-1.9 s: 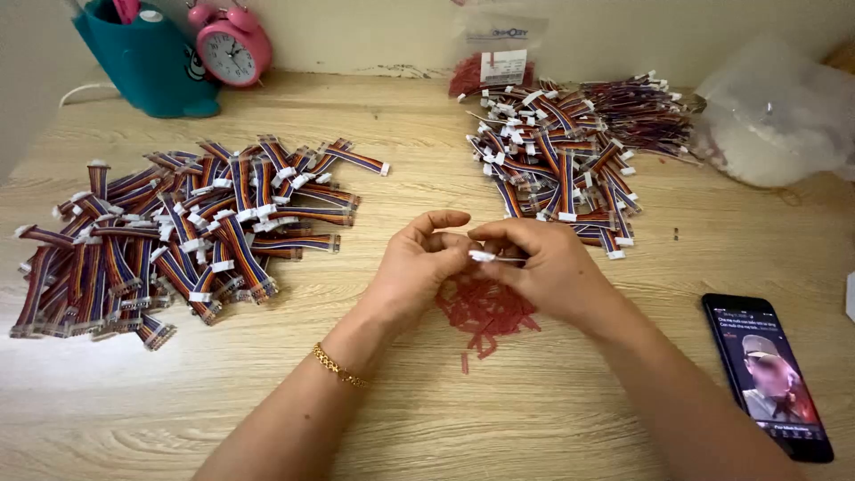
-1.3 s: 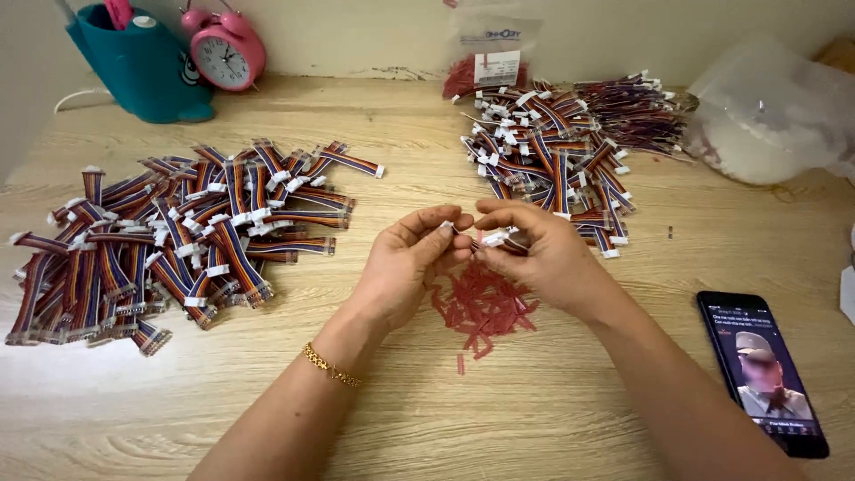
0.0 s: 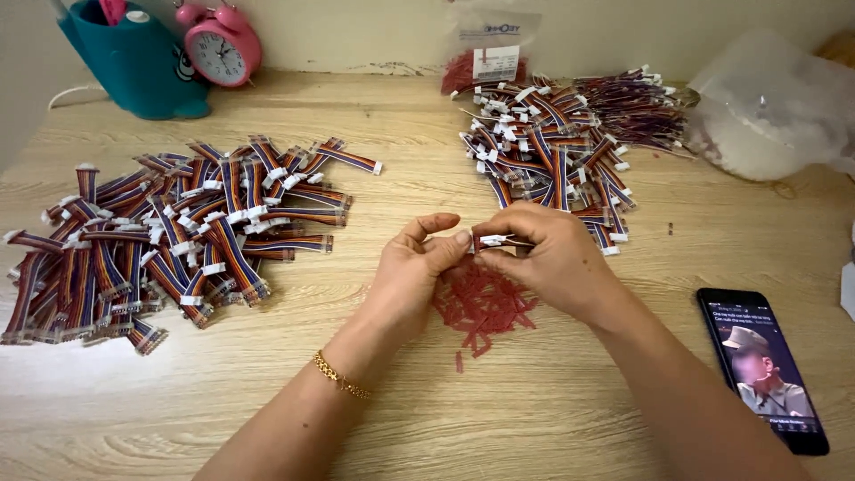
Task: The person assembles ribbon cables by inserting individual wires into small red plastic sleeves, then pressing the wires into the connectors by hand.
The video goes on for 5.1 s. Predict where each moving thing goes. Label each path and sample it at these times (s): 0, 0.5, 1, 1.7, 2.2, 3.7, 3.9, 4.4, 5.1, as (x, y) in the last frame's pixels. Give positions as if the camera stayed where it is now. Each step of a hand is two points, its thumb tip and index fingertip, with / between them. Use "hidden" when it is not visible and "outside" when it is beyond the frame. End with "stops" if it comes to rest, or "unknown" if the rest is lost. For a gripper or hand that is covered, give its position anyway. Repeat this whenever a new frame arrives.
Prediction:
striped ribbon cable with thick white connector: (508, 242) (509, 241) (489, 249) (493, 242) (490, 247) (485, 242) (499, 222) (538, 175) (517, 229)
striped ribbon cable: (481, 240) (480, 241) (480, 236) (471, 237) (472, 243) (469, 238) (451, 203) hidden hidden
striped ribbon cable: (560, 179) (560, 179) (560, 179) (560, 179) (560, 179) (560, 179) (560, 179) (528, 193) (485, 212)
left hand: (467, 237)/(455, 224) (465, 238)/(453, 220) (457, 233)/(453, 218) (462, 235)/(464, 222) (460, 241)/(464, 226) (464, 239)/(466, 226) (420, 206)/(420, 190) (351, 186)/(321, 143) (442, 214)/(453, 204)
right hand: (478, 251)/(475, 232) (480, 252)/(475, 228) (465, 265)/(462, 216) (495, 243)/(499, 246) (491, 246)/(492, 254) (488, 239)/(488, 249) (494, 238)/(490, 221) (540, 194)/(536, 169) (513, 224)/(511, 205)

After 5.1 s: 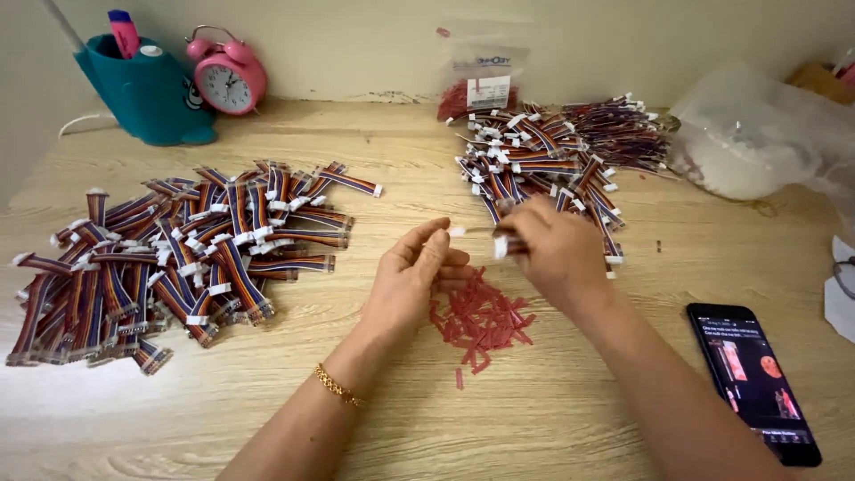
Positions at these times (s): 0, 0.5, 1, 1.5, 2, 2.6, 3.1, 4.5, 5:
striped ribbon cable with thick white connector: (512, 247) (511, 251) (480, 289) (491, 279) (507, 248) (515, 242) (516, 242) (496, 271) (498, 267)
striped ribbon cable: (481, 231) (441, 206) (442, 208) (449, 210) (459, 215) (463, 218) (473, 228) (473, 259) (472, 255)
small red plastic sleeve: hidden hidden hidden hidden hidden (479, 269) (475, 266) (464, 261) (464, 260)
left hand: (441, 234)/(450, 225) (410, 228)/(407, 211) (411, 228)/(409, 210) (412, 228)/(414, 215) (422, 234)/(422, 222) (423, 237)/(424, 222) (433, 244)/(437, 229) (459, 260)/(454, 232) (453, 258)/(450, 233)
right hand: (508, 242)/(506, 224) (496, 265)/(492, 248) (487, 299)/(474, 288) (478, 296)/(467, 285) (479, 257)/(467, 251) (481, 260)/(477, 256) (480, 255)/(474, 252) (471, 271)/(467, 251) (466, 264)/(460, 244)

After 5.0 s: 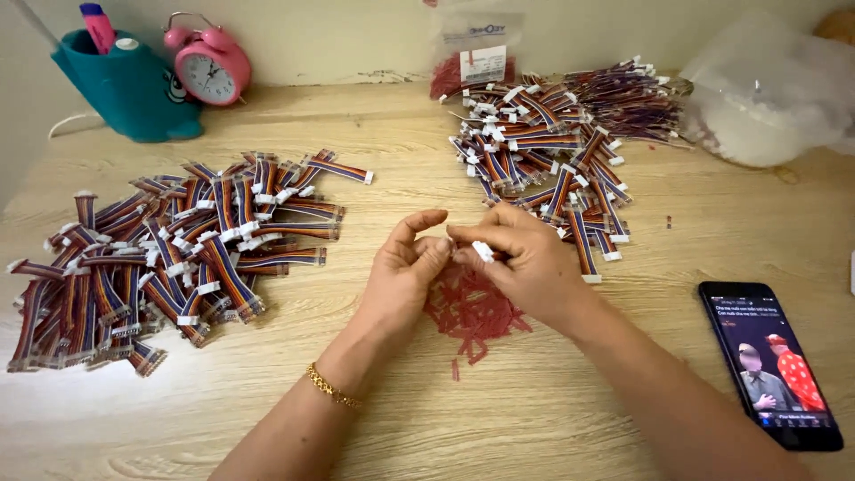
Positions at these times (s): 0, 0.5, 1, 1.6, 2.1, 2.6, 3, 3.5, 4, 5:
striped ribbon cable with thick white connector: (492, 254) (496, 255) (492, 258) (493, 251) (495, 257) (495, 236) (482, 246) (480, 251) (490, 226) (546, 191)
striped ribbon cable: (461, 243) (464, 244) (461, 244) (465, 242) (465, 245) (461, 235) (459, 243) (462, 248) (454, 224) (303, 191)
small red plastic sleeve: (457, 247) (457, 246) hidden hidden (458, 245) (443, 237) hidden hidden hidden hidden
left hand: (446, 245)/(443, 219) (447, 247)/(445, 221) (451, 247)/(447, 219) (455, 240)/(459, 230) (452, 244)/(452, 234) (438, 234)/(438, 225) (449, 243)/(447, 233) (457, 249)/(454, 239) (431, 223)/(429, 208) (448, 239)/(451, 216)
right hand: (458, 252)/(450, 231) (459, 253)/(453, 233) (464, 254)/(453, 231) (465, 247)/(460, 232) (467, 250)/(461, 240) (468, 249)/(480, 213) (466, 255)/(484, 246) (467, 257)/(476, 254) (482, 239)/(481, 238) (501, 189)/(512, 191)

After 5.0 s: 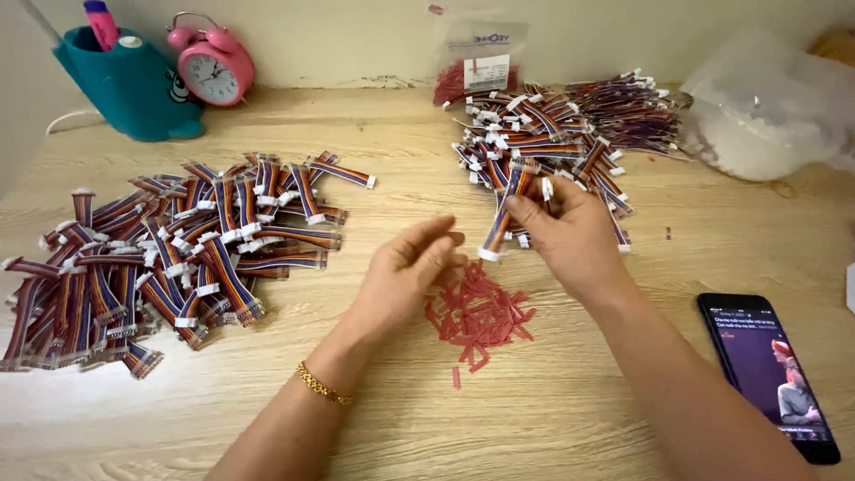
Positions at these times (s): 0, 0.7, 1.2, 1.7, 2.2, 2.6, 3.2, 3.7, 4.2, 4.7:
striped ribbon cable with thick white connector: (549, 196) (502, 245) (489, 279) (485, 278) (505, 239) (506, 238) (516, 234) (503, 248) (485, 263) (495, 253)
striped ribbon cable: (506, 211) (448, 195) (447, 194) (450, 196) (461, 206) (465, 211) (469, 218) (468, 244) (463, 257) (470, 250)
small red plastic sleeve: hidden hidden hidden hidden (475, 263) (477, 260) (471, 252) (469, 250) (462, 260) (462, 250)
left hand: (451, 243)/(454, 220) (420, 224)/(419, 212) (415, 225)/(415, 211) (416, 226)/(417, 213) (427, 232)/(426, 216) (432, 237)/(431, 219) (436, 241)/(436, 220) (466, 253)/(458, 228) (455, 258)/(445, 227) (453, 248)/(434, 221)
right hand: (505, 193)/(515, 196) (478, 247)/(477, 250) (475, 296)/(494, 286) (473, 294)/(483, 281) (477, 263)/(468, 248) (477, 251)/(472, 249) (473, 264)/(478, 240) (479, 263)/(470, 240) (472, 275)/(461, 243) (474, 263)/(472, 242)

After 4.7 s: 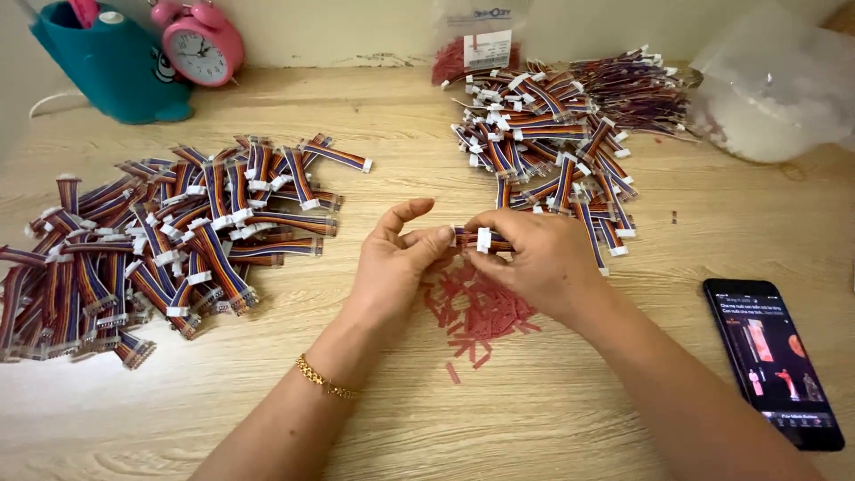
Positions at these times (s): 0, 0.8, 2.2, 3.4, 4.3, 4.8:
striped ribbon cable with thick white connector: (494, 240) (491, 247) (486, 248) (474, 243) stops
left hand: (451, 235)/(431, 207) (449, 235)/(438, 213) (438, 229)/(430, 210) (460, 245)/(465, 230) (446, 236)/(451, 224) (447, 234)/(453, 221)
right hand: (473, 250)/(471, 228) (468, 249)/(463, 227) (464, 254)/(458, 201) (465, 243)/(473, 246) stops

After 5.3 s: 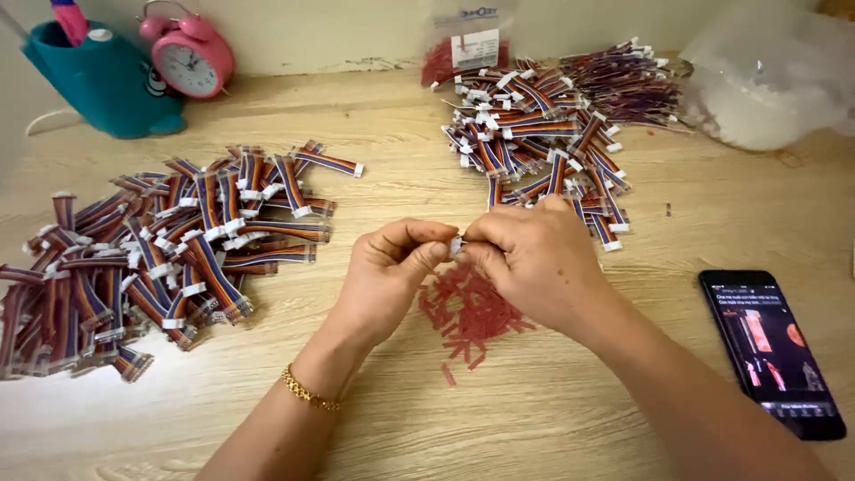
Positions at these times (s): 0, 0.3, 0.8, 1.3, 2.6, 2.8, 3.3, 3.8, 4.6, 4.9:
striped ribbon cable with thick white connector: (464, 246) (464, 220) (523, 207) (488, 235) (489, 233) (490, 240) (488, 237) (493, 221) (488, 225) (486, 231)
striped ribbon cable: (454, 242) (441, 216) (378, 206) (319, 195) stops
striped ribbon cable: (493, 191) (493, 191) (493, 191) (470, 207) (401, 199) (404, 196) (411, 199) (407, 199) (428, 227) (435, 233)
small red plastic sleeve: hidden hidden hidden hidden hidden hidden hidden (464, 250) (455, 224) (449, 229)
left hand: (446, 244)/(450, 231) (430, 215)/(430, 196) (297, 186)/(260, 166) (421, 235)/(416, 195) (395, 205)/(390, 185) (391, 202)/(382, 185) (392, 204)/(386, 188) (390, 203)/(384, 188) (430, 219)/(422, 202) (440, 229)/(430, 208)
right hand: (464, 248)/(467, 247) (461, 230)/(463, 221) (503, 219)/(513, 205) (494, 242)/(467, 221) (486, 259)/(484, 244) (476, 253)/(489, 239) (484, 255)/(485, 235) (466, 241)/(458, 233) (456, 239)/(447, 214) (457, 240)/(453, 216)

